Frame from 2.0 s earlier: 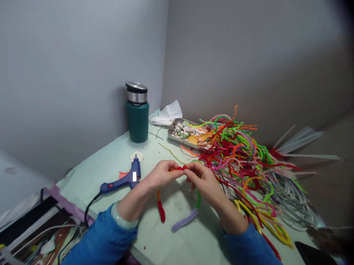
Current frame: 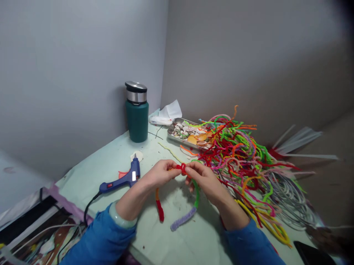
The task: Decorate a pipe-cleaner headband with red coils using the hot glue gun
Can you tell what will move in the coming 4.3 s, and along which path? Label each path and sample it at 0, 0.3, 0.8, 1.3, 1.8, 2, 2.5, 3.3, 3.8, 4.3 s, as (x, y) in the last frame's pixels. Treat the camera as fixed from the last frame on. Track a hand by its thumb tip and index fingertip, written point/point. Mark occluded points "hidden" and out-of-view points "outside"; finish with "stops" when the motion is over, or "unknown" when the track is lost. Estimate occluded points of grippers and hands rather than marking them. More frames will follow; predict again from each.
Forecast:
rainbow pipe-cleaner headband: (187, 177) (184, 174) (183, 174) (186, 175) (179, 184) (165, 189) (101, 217) (82, 204) (117, 227) outside
red pipe-cleaner coil: (183, 169) (184, 167) (182, 169) (182, 168) (177, 172) (170, 175) (126, 184) (102, 184) (137, 193) (127, 197)
blue hot glue gun: (131, 177) (131, 177) (131, 177) (131, 177) (131, 177) (131, 177) (131, 177) (127, 181) (146, 183) (172, 169)
left hand: (183, 171)/(178, 174) (182, 174)/(180, 175) (183, 174)/(180, 175) (184, 169)/(181, 169) (180, 175)/(176, 174) (171, 177)/(167, 179) (126, 187)/(127, 187) (104, 187)/(104, 186) (137, 200)/(139, 197) (127, 204)/(130, 202)
right hand: (184, 169)/(185, 171) (185, 169)/(187, 170) (185, 171)/(187, 173) (187, 168)/(186, 174) (178, 176)/(180, 176) (170, 180)/(173, 180) (149, 180)/(150, 184) (129, 193)/(132, 209) (142, 189)/(153, 201) (169, 170)/(168, 177)

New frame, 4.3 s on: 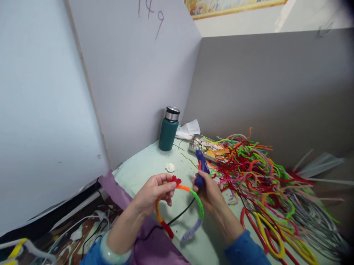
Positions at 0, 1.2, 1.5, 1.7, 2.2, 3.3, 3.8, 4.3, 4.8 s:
rainbow pipe-cleaner headband: (184, 188) (202, 159) (203, 159) (203, 158) (200, 159) (195, 164) stops
red pipe-cleaner coil: (176, 180) (194, 158) (195, 159) (194, 159) (190, 156) (186, 152) (201, 165) (200, 166) (188, 155)
blue hot glue gun: (202, 169) (226, 158) (228, 157) (230, 159) (224, 162) (225, 161) (214, 162) (214, 161) (217, 162)
left hand: (178, 183)/(176, 186) (195, 157)/(193, 158) (194, 157)/(194, 160) (193, 155)/(194, 160) (190, 157)/(190, 158) (187, 154)/(186, 153) (203, 166)/(200, 167) (201, 165)/(199, 167) (190, 155)/(189, 158)
right hand: (199, 170)/(197, 177) (217, 164)/(218, 168) (217, 165)/(215, 164) (219, 166)/(217, 167) (213, 167)/(212, 166) (216, 165)/(216, 168) (204, 164)/(205, 167) (204, 164)/(204, 167) (210, 166)/(205, 172)

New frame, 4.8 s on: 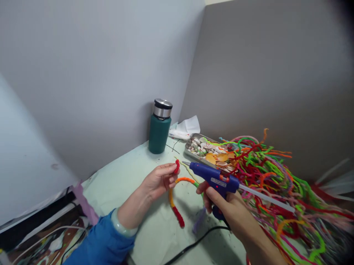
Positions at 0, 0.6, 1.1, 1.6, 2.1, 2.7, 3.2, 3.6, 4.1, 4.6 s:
right hand: (206, 186)/(200, 192) (206, 188)/(207, 204) (205, 187)/(209, 204) (208, 182)/(201, 187) (209, 184)/(203, 193) (207, 187)/(211, 204) (207, 187)/(214, 204) (207, 187)/(212, 201) (206, 187)/(206, 194) (214, 181)/(205, 185)

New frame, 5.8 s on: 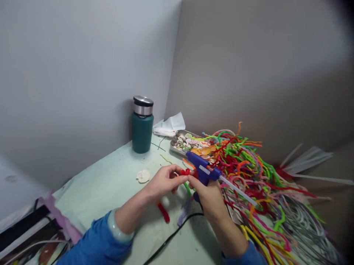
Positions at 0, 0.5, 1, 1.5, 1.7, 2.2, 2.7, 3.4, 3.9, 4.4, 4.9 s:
red pipe-cleaner coil: (185, 172) (185, 175) (184, 177) (185, 174) (186, 174) (184, 174) (182, 178) (173, 163) stops
left hand: (188, 177)/(185, 178) (186, 178)/(183, 180) (185, 173)/(182, 178) (188, 178)/(182, 180) (187, 177)/(183, 178) (187, 176)/(183, 178) (186, 181)/(184, 183) (175, 163)/(173, 166) stops
right hand: (189, 174)/(191, 175) (188, 174)/(191, 176) (187, 175)/(189, 177) (189, 174)/(191, 176) (188, 174)/(190, 177) (188, 174)/(190, 175) (187, 174)/(190, 176) (198, 175)/(192, 181) (199, 174)/(196, 184) (200, 175)/(204, 190) (199, 177)/(199, 185)

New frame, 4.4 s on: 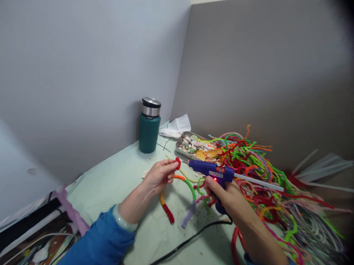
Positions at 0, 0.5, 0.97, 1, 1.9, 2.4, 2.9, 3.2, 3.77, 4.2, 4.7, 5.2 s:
right hand: (207, 177)/(210, 193) (205, 179)/(205, 187) (205, 179)/(208, 190) (205, 179)/(208, 191) (209, 176)/(208, 191) (207, 176)/(211, 191) (206, 178)/(207, 189) (205, 177)/(205, 186) (207, 177)/(203, 188) (208, 175)/(211, 192) (207, 178)/(206, 186) (211, 173)/(203, 182)

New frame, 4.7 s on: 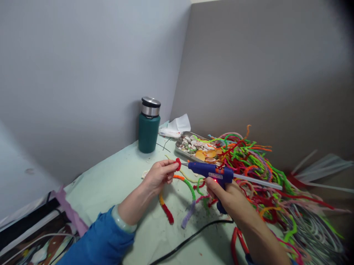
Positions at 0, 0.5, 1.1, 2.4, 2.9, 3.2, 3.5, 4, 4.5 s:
red pipe-cleaner coil: (178, 164) (178, 164) (183, 169) (175, 162) stops
blue hot glue gun: (215, 176) (216, 172) (207, 174) (210, 173) (211, 175) (210, 175) (212, 172) (213, 169) (212, 174)
right hand: (207, 178)/(206, 187) (210, 173)/(203, 182) (196, 178)/(194, 178) (203, 175)/(195, 181) (204, 177)/(196, 187) (203, 177)/(195, 176) (209, 171)/(199, 173) (213, 169)/(201, 169) (211, 172)/(200, 186)

